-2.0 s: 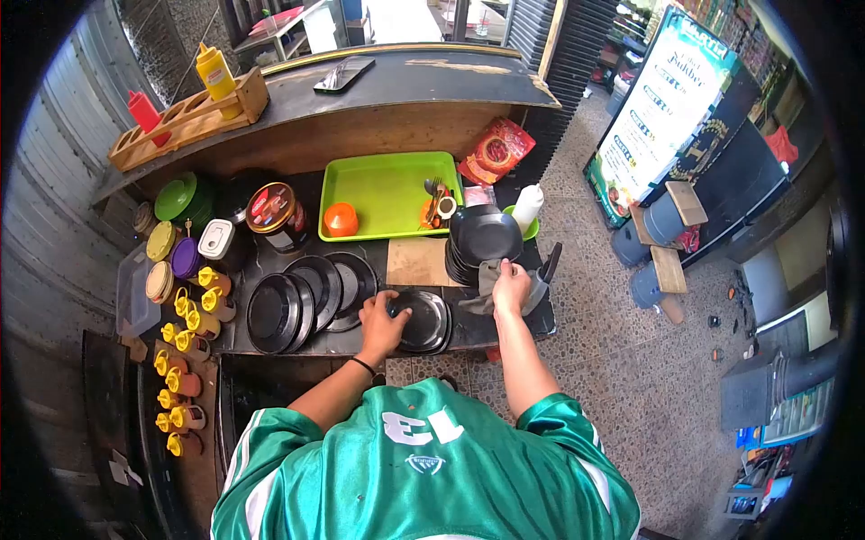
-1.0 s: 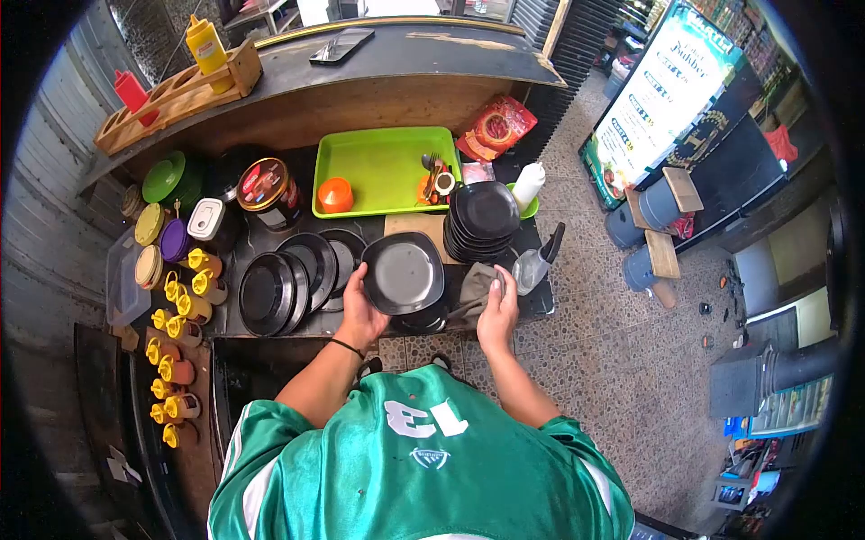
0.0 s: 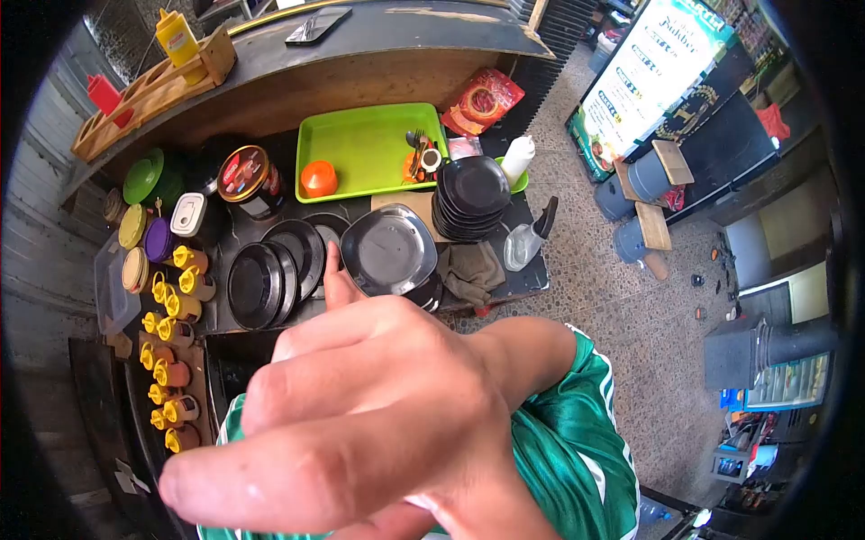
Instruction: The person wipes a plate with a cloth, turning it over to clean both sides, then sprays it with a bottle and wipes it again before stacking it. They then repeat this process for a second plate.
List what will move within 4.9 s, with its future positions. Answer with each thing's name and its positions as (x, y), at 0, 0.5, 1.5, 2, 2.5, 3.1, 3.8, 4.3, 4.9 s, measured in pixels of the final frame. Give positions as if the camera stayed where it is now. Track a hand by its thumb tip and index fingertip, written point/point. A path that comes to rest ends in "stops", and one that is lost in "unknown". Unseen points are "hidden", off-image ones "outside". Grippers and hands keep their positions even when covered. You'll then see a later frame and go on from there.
black square plate: (388, 250) (385, 244) (365, 233) (380, 242) (370, 249) (356, 254) (389, 253) (401, 249) (377, 208)
gray cloth: (470, 273) (470, 273) (470, 273) (470, 273) (470, 273) (470, 273) (401, 198) (369, 195) (277, 217)
clear spray bottle with black trigger: (526, 242) (526, 242) (522, 233) (446, 279) (520, 256) (537, 235) stops
left hand: (329, 243)/(375, 231) (332, 236)/(378, 226) (309, 223)/(373, 206) (324, 228)/(389, 219) (313, 240)/(377, 222) (300, 251)/(362, 229) (341, 231)/(403, 226) (377, 230)/(402, 200) (348, 217)/(373, 166)
right hand: (300, 508)/outside (257, 509)/outside (519, 212)/(535, 194) (432, 277)/(442, 275) (519, 216)/(521, 217) (501, 266)/(524, 255) (433, 283)/(436, 254) (413, 238)/(416, 203) (385, 312)/(384, 214)

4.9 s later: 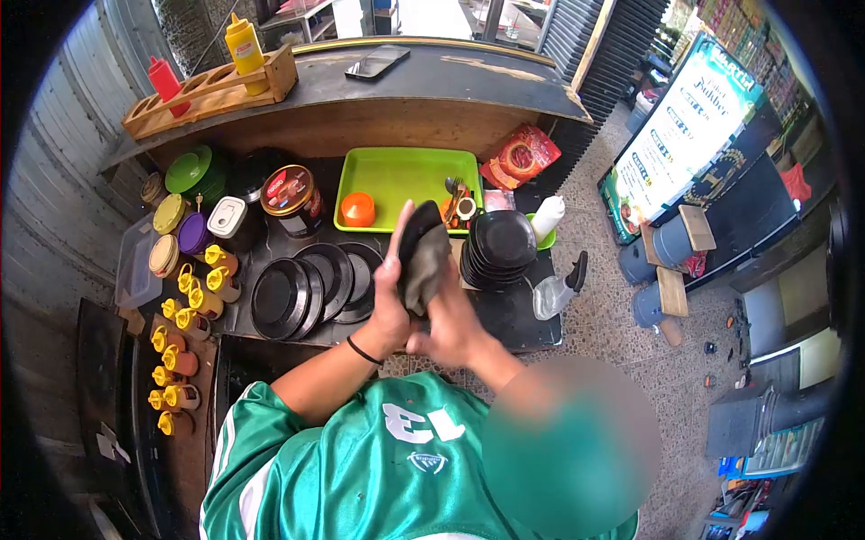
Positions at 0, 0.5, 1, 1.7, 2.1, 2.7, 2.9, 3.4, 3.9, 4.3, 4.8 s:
black square plate: (416, 250) (423, 258) (434, 244) (422, 266) (432, 237) (417, 231) (422, 238) (431, 252) (415, 277) (414, 272) (452, 260)
gray cloth: (427, 266) (445, 272) (513, 261) (408, 301) (452, 272) (441, 259) (454, 260) (520, 242) (450, 291) (500, 295) (503, 293)
left hand: (390, 253)/(416, 210) (414, 269)/(424, 209) (412, 258)/(383, 218) (365, 247)/(431, 242) (390, 245)/(439, 246) (385, 245)/(429, 247) (378, 242)/(418, 238) (383, 251)/(425, 247) (380, 252)/(411, 248) (375, 260)/(395, 238) (415, 263)/(431, 258)
right hand: (408, 343)/(419, 255) (413, 336)/(420, 250) (460, 261)/(477, 221) (389, 351)/(392, 310) (416, 306)/(428, 273) (404, 332)/(413, 284) (431, 305)/(448, 266) (551, 245)/(532, 223) (422, 297)/(425, 287) (465, 292)/(470, 299) (481, 289)/(484, 294)

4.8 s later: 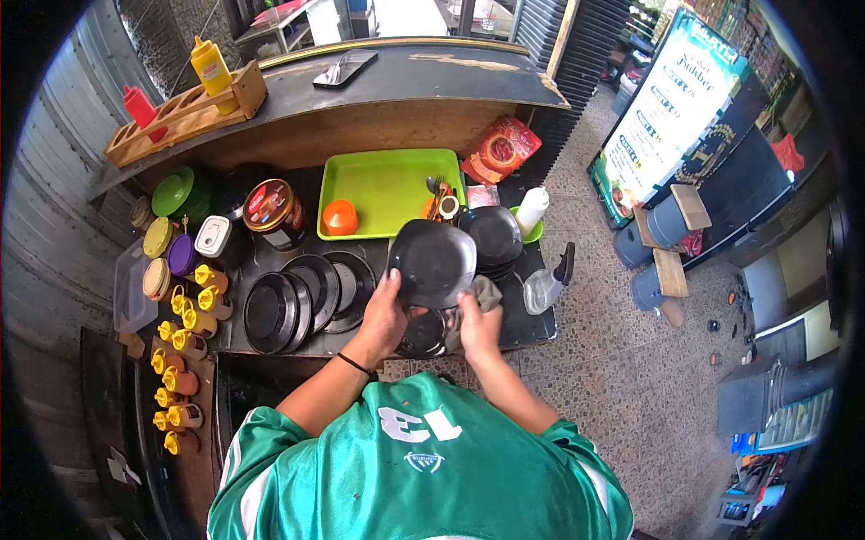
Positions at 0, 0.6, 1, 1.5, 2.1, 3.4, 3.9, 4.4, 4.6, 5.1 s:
black square plate: (431, 263) (489, 236) stops
black square plate: (422, 331) (422, 331) (422, 320) (401, 299) (348, 286) (358, 297) (358, 289) (355, 295) (347, 303) (357, 320)
gray cloth: (481, 296) (531, 274) (507, 295) (461, 321) (459, 323) (459, 323) (459, 323) (461, 317) (459, 313) (404, 297)
clear spray bottle with black trigger: (545, 288) (545, 288) (545, 288) (545, 288) (533, 298) (501, 327) (531, 283) stops
left hand: (393, 270)/(411, 263) (394, 315)/(390, 313) (398, 330)/(385, 323) (370, 307)/(368, 296) (350, 285)/(389, 273) (348, 289)/(392, 283) (333, 285)/(387, 274) (326, 293)/(377, 281) (327, 294)/(381, 284) (353, 293)/(405, 291)
right hand: (463, 291)/(467, 295) (519, 248)/(522, 264) (491, 298)/(510, 283) (471, 334)/(485, 303) (540, 267)/(544, 263) (504, 282)/(507, 288) (530, 269)/(553, 263) (442, 334)/(456, 331) (445, 324)/(455, 320) (425, 318)/(421, 314)

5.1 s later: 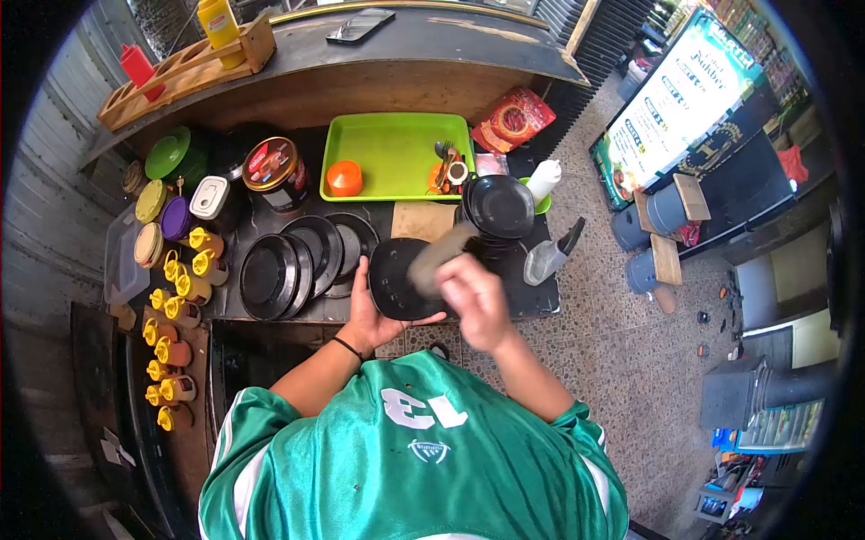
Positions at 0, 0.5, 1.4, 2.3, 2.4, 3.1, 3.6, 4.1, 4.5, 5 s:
black square plate: (408, 279) (425, 256) (446, 240) (445, 225) (430, 224) (463, 208) (436, 196) (396, 209) (417, 205) (356, 203)
gray cloth: (442, 258) (434, 215) (361, 217) (467, 277) (449, 233) (483, 215) (506, 203) (404, 213) (354, 244) (367, 205)
left hand: (362, 256)/(417, 255) (411, 258)/(437, 232) (458, 340)/(465, 217) (442, 309)/(454, 185) (410, 254)/(433, 175) (482, 269)/(489, 201) (387, 179)/(368, 141) (311, 191)/(398, 150) (349, 219)/(412, 188) (307, 189)/(358, 145)
right hand: (445, 283)/(441, 279) (412, 255)/(453, 193) (397, 322)/(395, 242) (404, 291)/(410, 211) (394, 285)/(406, 191) (477, 227)/(436, 187) (493, 213)/(496, 177) (416, 265)/(408, 204) (373, 274)/(347, 230) (378, 289)/(366, 245)

